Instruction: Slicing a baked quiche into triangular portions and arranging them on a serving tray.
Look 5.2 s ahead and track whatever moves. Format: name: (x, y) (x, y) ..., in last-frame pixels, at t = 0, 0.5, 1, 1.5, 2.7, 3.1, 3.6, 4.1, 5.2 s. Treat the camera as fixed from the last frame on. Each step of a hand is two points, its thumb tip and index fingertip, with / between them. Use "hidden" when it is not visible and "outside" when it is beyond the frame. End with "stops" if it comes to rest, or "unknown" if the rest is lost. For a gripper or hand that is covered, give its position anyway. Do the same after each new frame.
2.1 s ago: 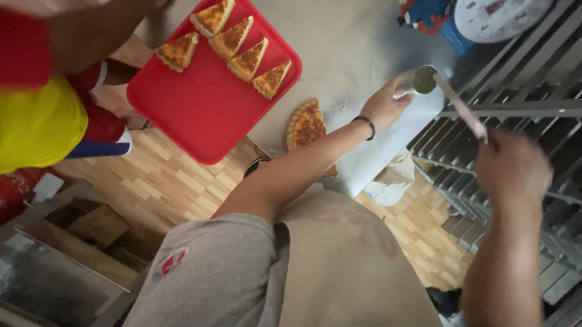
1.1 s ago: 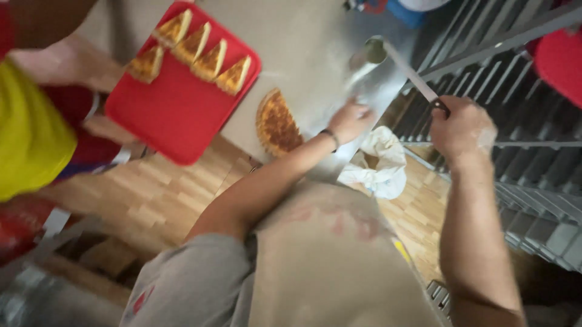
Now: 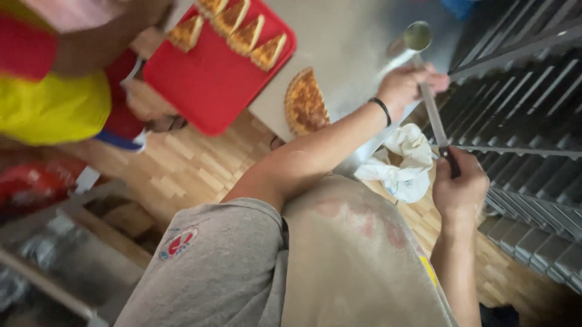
long knife with dark handle: (436, 120) (510, 131) (446, 177) (401, 209) (333, 149) (331, 148) (330, 144) (331, 136) (331, 135)
half quiche: (306, 104) (306, 104) (306, 104) (311, 106) (321, 128) (321, 127) (321, 123) (319, 115) (319, 116)
left hand: (432, 67)/(437, 73) (353, 148)/(353, 147) (282, 146)/(281, 142) (305, 126)/(301, 124) (329, 134)/(328, 136) (328, 134)/(329, 136) (328, 133)/(329, 136) stops
right hand: (443, 160)/(447, 145) (481, 190)/(477, 189) (397, 249)/(391, 244) (386, 246)/(379, 238) (334, 168)/(328, 174) (331, 166)/(325, 168) (330, 166)/(324, 168) (330, 163)/(325, 167) (331, 161)/(328, 165)

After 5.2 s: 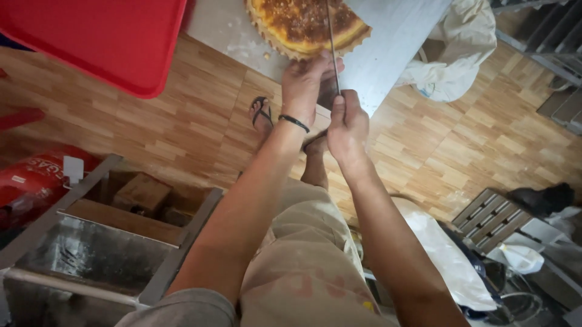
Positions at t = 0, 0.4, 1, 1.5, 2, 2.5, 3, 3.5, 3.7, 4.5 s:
long knife with dark handle: (333, 51) (333, 65) (332, 59) (333, 63) (332, 60) (332, 54) (331, 64) (332, 54) (333, 54) (345, 103)
right hand: (342, 98)/(337, 103) (341, 112)/(335, 116) (339, 103)/(335, 109) (339, 111)/(334, 114) (339, 110)/(334, 105) (339, 102)/(336, 106) (340, 112)/(335, 112) (338, 105)/(333, 106) (340, 103)/(336, 105) (350, 146)/(343, 150)

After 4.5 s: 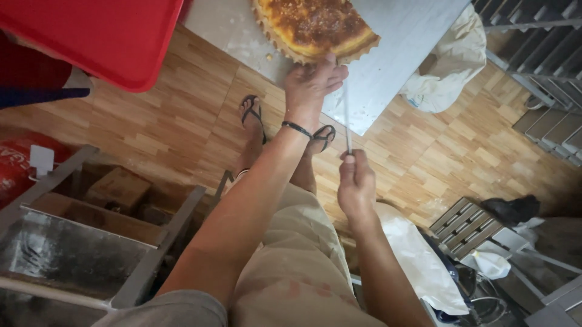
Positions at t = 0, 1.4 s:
long knife with dark handle: (346, 111) (339, 63)
right hand: (349, 154)/(341, 159) (344, 114)/(339, 123)

